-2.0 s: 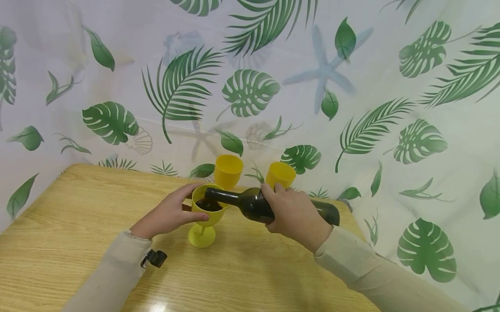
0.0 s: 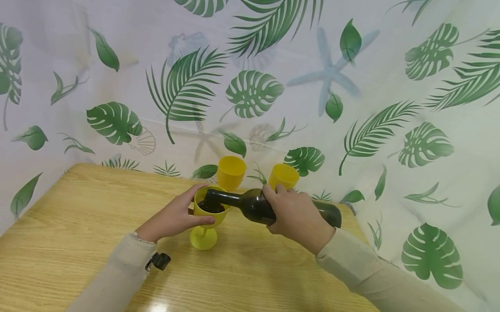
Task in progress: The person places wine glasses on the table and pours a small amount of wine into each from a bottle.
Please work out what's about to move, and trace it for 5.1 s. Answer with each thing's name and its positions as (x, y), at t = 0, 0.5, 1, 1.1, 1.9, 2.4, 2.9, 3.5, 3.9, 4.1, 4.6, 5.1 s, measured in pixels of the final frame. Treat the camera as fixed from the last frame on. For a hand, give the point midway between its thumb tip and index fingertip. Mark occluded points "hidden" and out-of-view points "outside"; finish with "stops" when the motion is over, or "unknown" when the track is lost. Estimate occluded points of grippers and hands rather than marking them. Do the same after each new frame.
dark green wine bottle: (272, 206) (272, 206) (272, 206) (272, 206) (272, 207) (272, 208) (272, 207) (269, 212) (259, 216) (255, 217) (255, 217) (290, 216)
right hand: (274, 208) (275, 208) (275, 208) (275, 208) (275, 209) (276, 208) (275, 207) (270, 208) (262, 215) (259, 216) (257, 211) (288, 205)

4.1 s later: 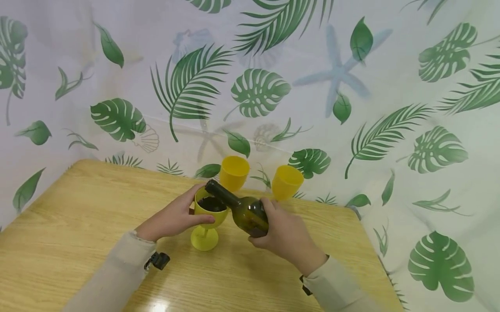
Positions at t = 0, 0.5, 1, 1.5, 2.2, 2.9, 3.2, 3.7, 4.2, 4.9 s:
dark green wine bottle: (258, 219) (257, 219) (293, 218) (313, 219) (319, 219) (320, 218) (320, 219) (318, 218) stops
lemon-yellow plastic goblet: (209, 218) (210, 217) (210, 217) (211, 218) (211, 218) (211, 218) (211, 219) (213, 219) (220, 221) (194, 196)
left hand: (226, 197) (225, 197) (226, 199) (226, 199) (227, 200) (227, 200) (227, 199) (229, 200) (235, 202) (207, 177)
right hand: (261, 218) (260, 213) (292, 207) (312, 209) (319, 208) stops

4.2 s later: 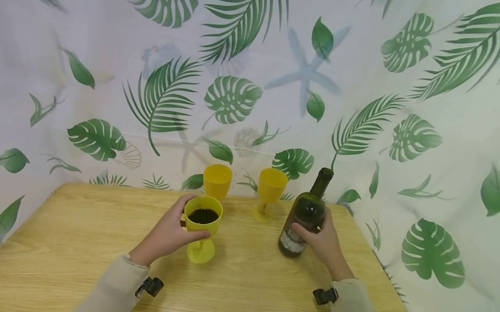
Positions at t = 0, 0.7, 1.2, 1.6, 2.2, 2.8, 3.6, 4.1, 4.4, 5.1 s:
lemon-yellow plastic goblet: (202, 229) (176, 207) (168, 192) (167, 188) stops
golden-yellow plastic goblet: (216, 191) (216, 191) (216, 191) (216, 191) (216, 191) (216, 191) (216, 191) (216, 198) (216, 215) (214, 227)
left hand: (218, 208) (189, 186) (180, 173) (178, 170) (170, 170) (224, 195) (227, 179) (230, 187) (230, 202) (226, 209)

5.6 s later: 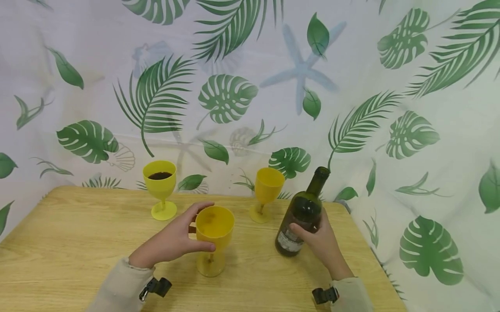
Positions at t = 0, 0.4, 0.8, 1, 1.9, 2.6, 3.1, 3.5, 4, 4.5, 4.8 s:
dark green wine bottle: (300, 216) (298, 220) (293, 222) (289, 225) (279, 232) (280, 230) (276, 229) (285, 222) (285, 217) (283, 214) (283, 213)
right hand: (304, 206) (299, 209) (292, 213) (287, 215) (278, 218) (276, 219) (277, 222) (281, 216) stops

